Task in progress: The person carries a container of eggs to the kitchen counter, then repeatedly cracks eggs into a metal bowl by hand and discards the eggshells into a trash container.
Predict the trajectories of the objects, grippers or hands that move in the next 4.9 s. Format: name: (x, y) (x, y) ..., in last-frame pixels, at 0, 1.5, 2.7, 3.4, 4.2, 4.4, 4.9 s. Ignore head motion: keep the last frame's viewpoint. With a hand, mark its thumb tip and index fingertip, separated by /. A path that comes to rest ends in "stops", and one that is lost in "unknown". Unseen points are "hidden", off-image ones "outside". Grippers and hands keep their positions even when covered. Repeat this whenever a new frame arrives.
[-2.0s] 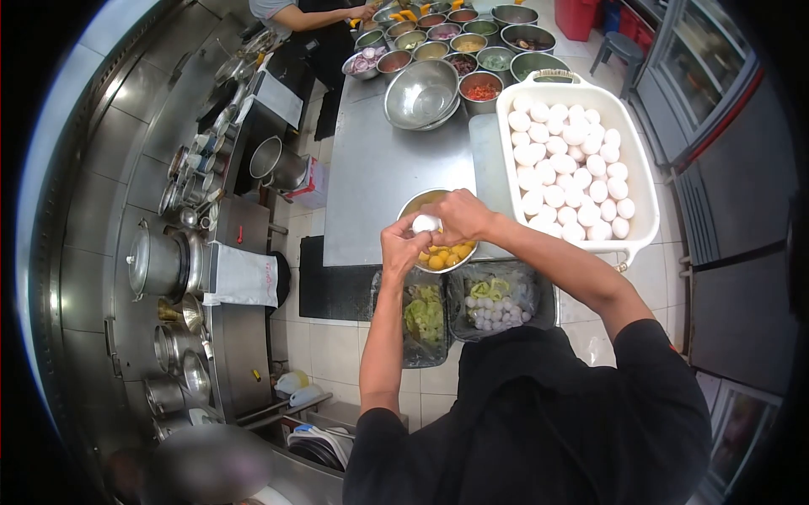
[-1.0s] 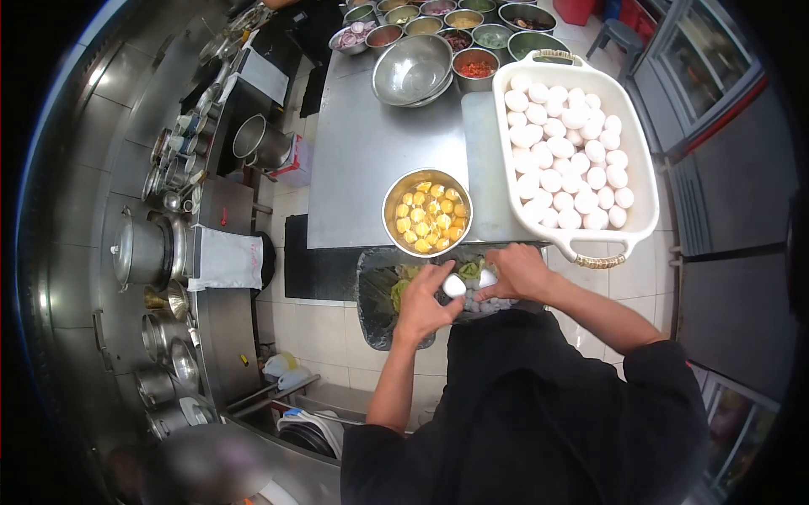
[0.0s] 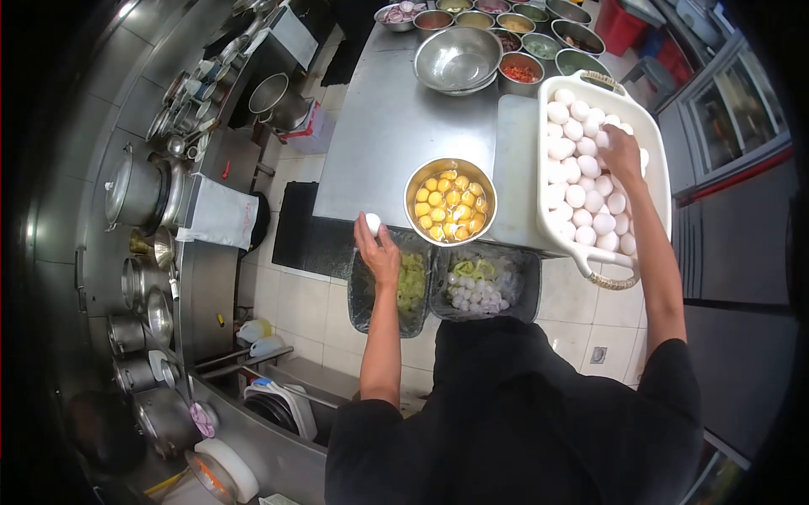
white egg: (372, 223) (443, 193) hidden hidden hidden hidden hidden
white egg: (604, 139) (467, 189) (500, 278) (376, 230) (399, 212) (425, 203) (442, 196)
white egg: hidden hidden hidden hidden (486, 180) (464, 191) hidden
left hand: (381, 226)/(361, 215) (445, 201)/(442, 180) (486, 302)/(486, 276) (384, 233)/(364, 220) (395, 215)/(396, 197) (416, 205)/(422, 188) (444, 206)/(445, 183)
right hand: (606, 146)/(605, 127) (458, 205)/(443, 179) (482, 279)/(493, 260) (570, 122)/(567, 93) (459, 198)/(454, 164) (448, 215)/(432, 185) (454, 211)/(442, 184)

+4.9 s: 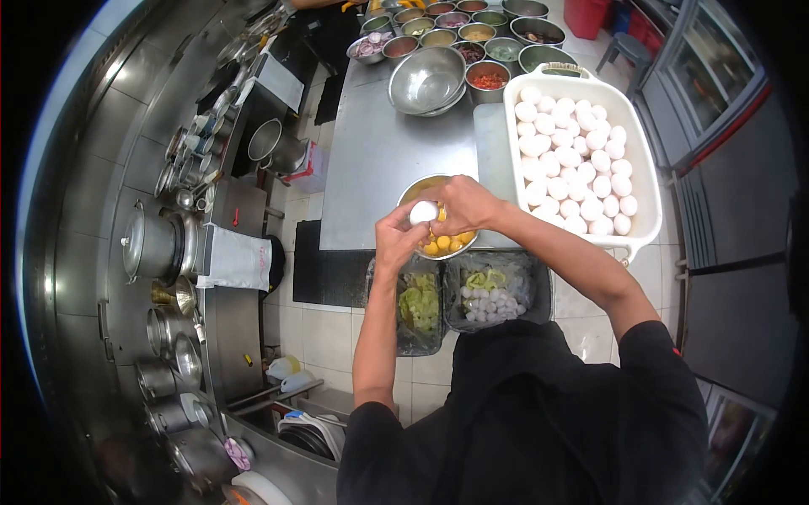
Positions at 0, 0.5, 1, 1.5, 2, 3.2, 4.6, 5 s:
white egg: (423, 213) (429, 207) (469, 292) hidden hidden hidden hidden hidden
white egg: hidden hidden hidden (411, 271) (390, 246) (429, 207) hidden hidden
white egg: hidden hidden hidden hidden (521, 111) (450, 198) (462, 284) (368, 256)
left hand: (427, 222)/(426, 201) (420, 219)/(412, 192) (477, 302)/(468, 268) (421, 274)/(403, 259) (396, 254)/(379, 239) (429, 218)/(430, 200) (468, 289)/(459, 268) (376, 253)/(356, 249)
right hand: (435, 226)/(421, 202) (453, 208)/(435, 190) (467, 281)/(479, 253) (484, 174)/(483, 141) (519, 116)/(518, 101) (442, 217)/(423, 195) (480, 271)/(482, 243) (590, 213)/(590, 197)

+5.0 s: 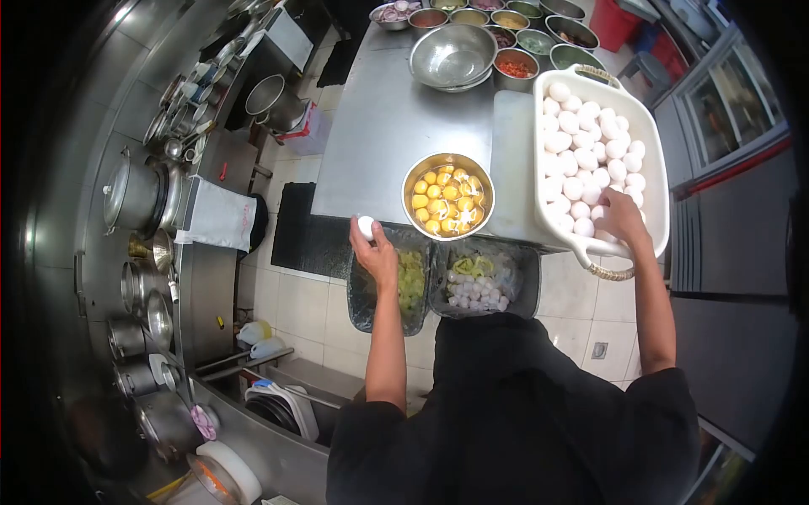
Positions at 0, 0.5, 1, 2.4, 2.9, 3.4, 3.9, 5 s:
white egg: (367, 227) (373, 215) (426, 190) (428, 190) hidden hidden hidden hidden
white egg: (600, 212) (605, 168) (459, 177) hidden (488, 272) (373, 235) (379, 218) (440, 185)
white egg: hidden hidden hidden hidden hidden (632, 187) (628, 168) (463, 182)
left hand: (375, 224)/(354, 217) (375, 212)/(366, 201) (415, 182)/(422, 175) (435, 200)/(425, 178) (490, 289)/(482, 255) (381, 236)/(366, 225) (384, 221)/(367, 208) (439, 196)/(439, 175)
right hand: (601, 219)/(604, 203) (616, 158)/(596, 153) (442, 203)/(425, 168) (473, 196)/(472, 176) (485, 247)/(477, 250) (630, 199)/(633, 176) (634, 165)/(626, 155) (450, 201)/(439, 174)

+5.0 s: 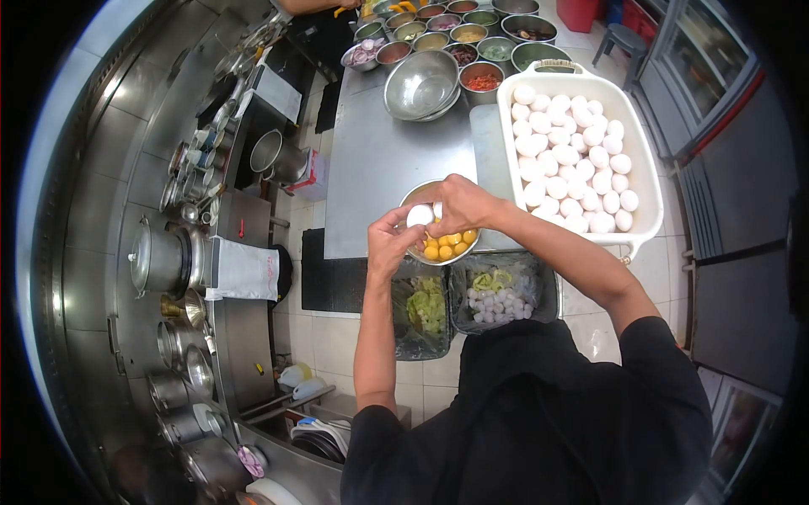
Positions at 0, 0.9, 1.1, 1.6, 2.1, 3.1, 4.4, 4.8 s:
white egg: (420, 217) (410, 224) (442, 274) hidden hidden hidden hidden hidden
white egg: (439, 210) hidden hidden (468, 291) (369, 261) (405, 230) (424, 218) (411, 220)
white egg: hidden hidden hidden hidden (609, 141) (435, 212) hidden hidden
left hand: (422, 227)/(419, 207) (417, 229)/(405, 207) (447, 279)/(440, 259) (466, 293)/(464, 276) (377, 262)/(357, 256) (389, 228)/(400, 218) (424, 226)/(422, 209) (414, 227)/(407, 206)
right hand: (430, 230)/(417, 207) (450, 216)/(450, 195) (481, 276)/(490, 248) (468, 303)/(471, 275) (606, 146)/(611, 129) (423, 237)/(406, 210) (434, 230)/(425, 209) (457, 219)/(449, 202)

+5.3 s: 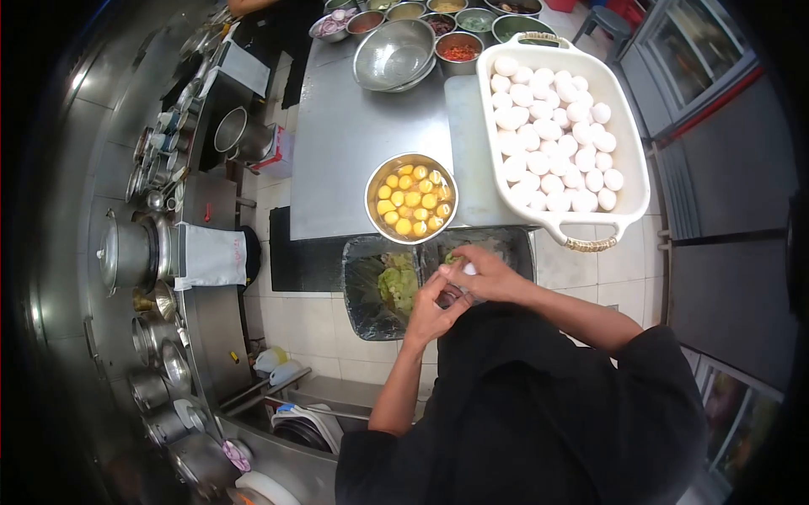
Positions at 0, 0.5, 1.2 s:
white egg: (469, 269) (355, 252) (345, 234)
white egg: hidden (532, 161) (523, 131)
left hand: (466, 295)/(459, 264) (355, 249)/(348, 242) (339, 229)/(339, 223)
right hand: (443, 277)/(460, 254) (528, 169)/(522, 153) (518, 112)/(502, 118)

